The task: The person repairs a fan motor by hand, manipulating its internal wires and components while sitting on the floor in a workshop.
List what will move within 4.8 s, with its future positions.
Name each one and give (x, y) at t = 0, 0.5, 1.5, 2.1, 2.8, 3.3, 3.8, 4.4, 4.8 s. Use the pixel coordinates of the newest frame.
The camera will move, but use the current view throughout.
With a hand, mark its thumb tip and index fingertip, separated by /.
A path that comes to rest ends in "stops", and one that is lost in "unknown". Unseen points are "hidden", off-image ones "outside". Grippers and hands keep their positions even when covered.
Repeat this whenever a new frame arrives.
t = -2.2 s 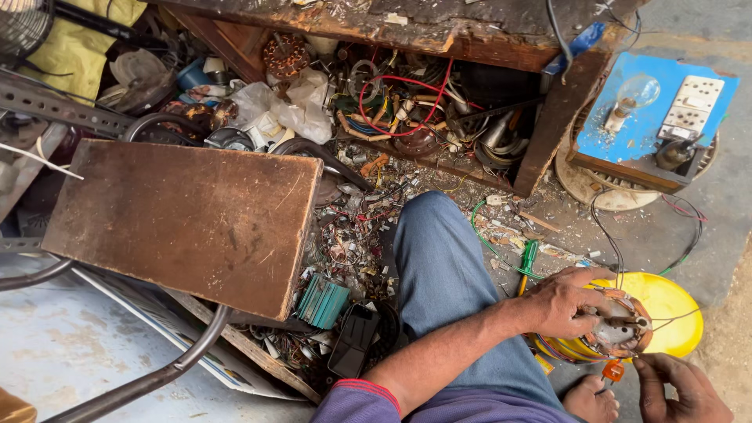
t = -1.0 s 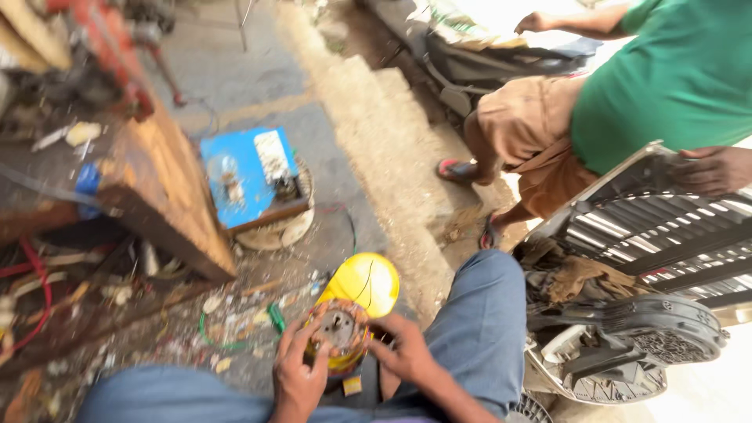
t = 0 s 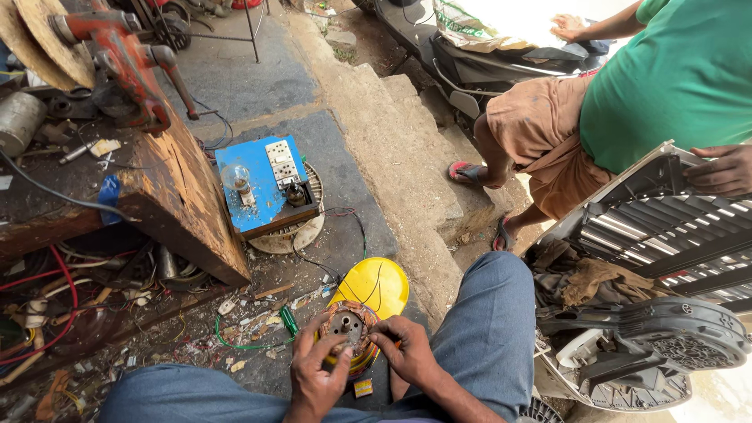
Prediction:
left hand: (347, 352)/(343, 338) (371, 349)/(369, 335) (363, 348)/(357, 341) (364, 348)/(360, 343) (364, 347)/(358, 345) (364, 348)/(357, 344) (367, 348)/(364, 341) (364, 344)/(355, 337) (366, 342)/(358, 339)

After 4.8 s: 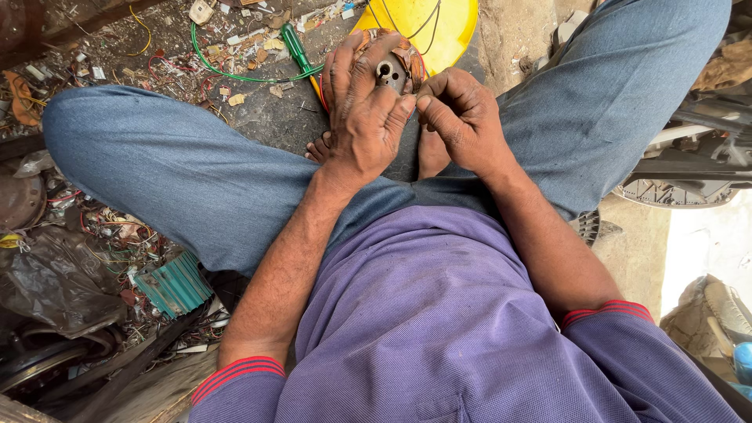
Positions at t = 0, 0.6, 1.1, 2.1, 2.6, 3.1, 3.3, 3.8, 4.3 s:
fan motor stator with copper windings: (384, 73) (387, 72) (384, 89) (384, 71) (379, 71) (383, 94) (382, 84) (370, 82) (373, 79)
left hand: (414, 99)/(400, 89) (418, 112)/(407, 100) (386, 113)/(373, 107) unknown
right hand: (422, 103)/(424, 104) (427, 108)/(430, 111) (430, 113)/(434, 98) (433, 104)/(438, 74) (405, 100)/(406, 85) (440, 118)/(432, 92) (415, 147)/(418, 135) (382, 140)/(384, 121) (398, 128)/(400, 115)

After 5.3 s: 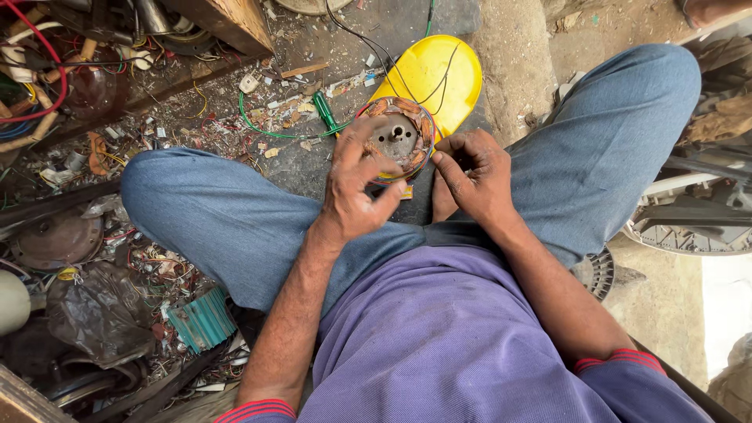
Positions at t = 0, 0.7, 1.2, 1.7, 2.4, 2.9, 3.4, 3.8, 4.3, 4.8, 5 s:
left hand: (400, 184)/(394, 174) (394, 158)/(393, 155) (398, 164)/(394, 157) (393, 160)/(386, 155) (399, 161)/(393, 157) stops
right hand: (438, 156)/(443, 148) (437, 158)/(445, 145) (410, 167)/(407, 149) (412, 160)/(416, 149) (413, 162)/(411, 150) (414, 155)/(416, 149) (416, 153)/(418, 146) (416, 153)/(417, 146) (414, 154)/(412, 146) (416, 153)/(417, 146) (417, 153)/(422, 149)

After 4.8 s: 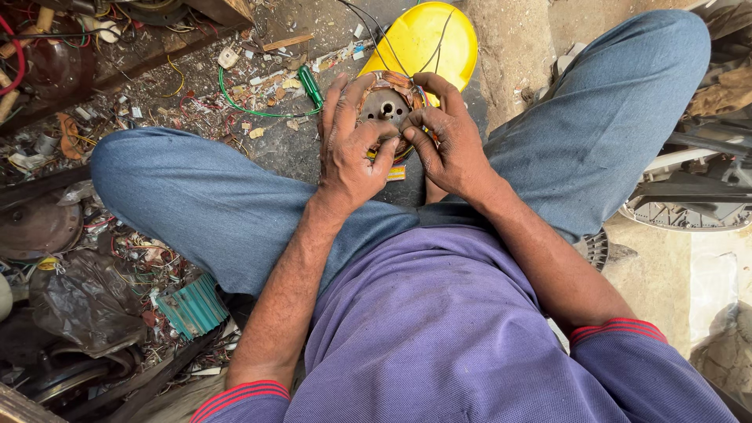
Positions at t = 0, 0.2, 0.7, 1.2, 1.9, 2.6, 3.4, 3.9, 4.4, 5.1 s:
left hand: (393, 142)/(387, 135) (393, 138)/(384, 135) (394, 130)/(386, 125) (393, 148)/(392, 127) (396, 136)/(386, 134) (349, 123)/(342, 122) (349, 124)/(344, 119) (347, 122)/(346, 113) (352, 122)/(344, 113) unknown
right hand: (408, 133)/(409, 126) (409, 133)/(414, 128) (409, 132)/(414, 127) (410, 132)/(415, 127) (406, 131)/(411, 124) (402, 148)/(402, 128) (414, 132)/(411, 117) (440, 104)/(442, 94) (434, 160)/(435, 145) (441, 171)/(443, 152)

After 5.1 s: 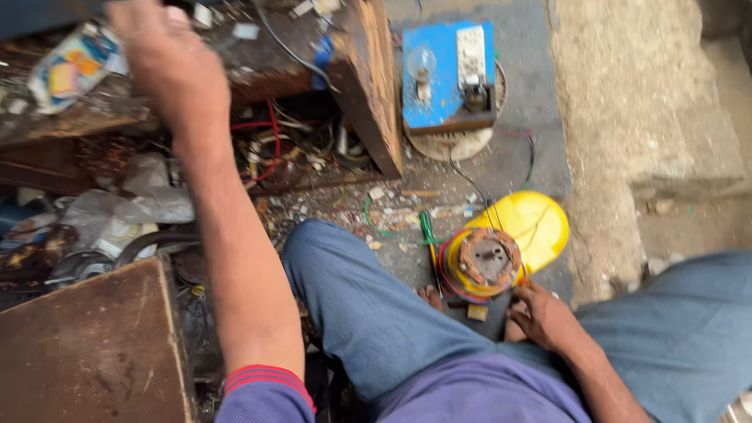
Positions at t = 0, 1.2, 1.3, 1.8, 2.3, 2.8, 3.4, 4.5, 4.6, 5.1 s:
small yellow matchbox: (477, 313) (477, 313) (477, 313) (477, 313) (477, 313) (477, 313) hidden (493, 312) (498, 305) (532, 263)
left hand: (173, 14)/outside (480, 260)/(476, 253) (481, 254)/(474, 237) (451, 225)/(467, 232) (478, 234)/(484, 238) (503, 265)/(502, 252) (444, 226)/(446, 222) (470, 255)/(463, 247) (479, 265)/(472, 252) (491, 277)/(489, 267)
right hand: (510, 311)/(513, 297) (502, 263)/(504, 253) (521, 256)/(526, 246) (530, 270)/(533, 263) (531, 269)/(535, 263) (527, 270)/(532, 263) (481, 336)/(475, 319) (500, 328)/(489, 311) (517, 319)/(510, 304) (515, 269)/(516, 254)

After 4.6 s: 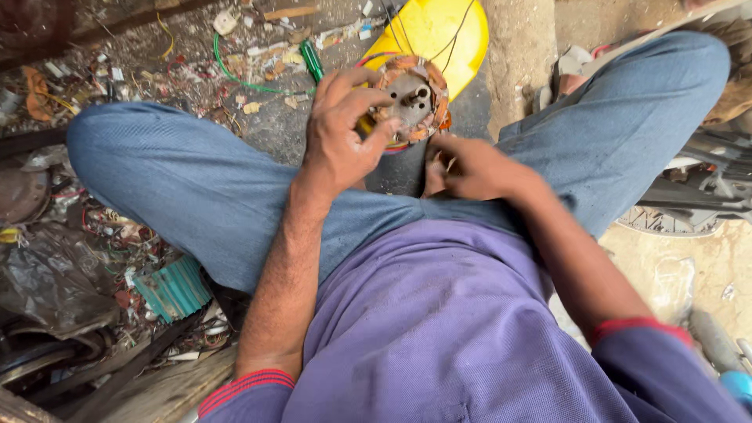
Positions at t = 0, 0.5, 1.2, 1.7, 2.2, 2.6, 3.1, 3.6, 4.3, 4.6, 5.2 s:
fan motor stator with copper windings: (408, 99) (409, 95) (413, 98) (415, 102) (416, 101) (418, 96) stops
small yellow matchbox: (422, 166) (470, 109) (479, 112) (479, 113) (480, 114) hidden hidden hidden (481, 126) stops
left hand: (396, 121)/(386, 103) (412, 133)/(410, 120) (413, 131)/(409, 119) (436, 107)/(426, 85) (434, 105)/(436, 85) (419, 134)/(413, 115) (430, 163)/(426, 150) (435, 131)/(432, 116) (435, 123)/(427, 117) stops
right hand: (442, 175)/(434, 159) (443, 117)/(443, 96) (449, 105)/(453, 102) (440, 111)/(444, 100) (447, 119)/(456, 102) (444, 129)/(448, 109) (457, 125)/(458, 114) (447, 126)/(452, 116) (446, 126)/(449, 118) stops

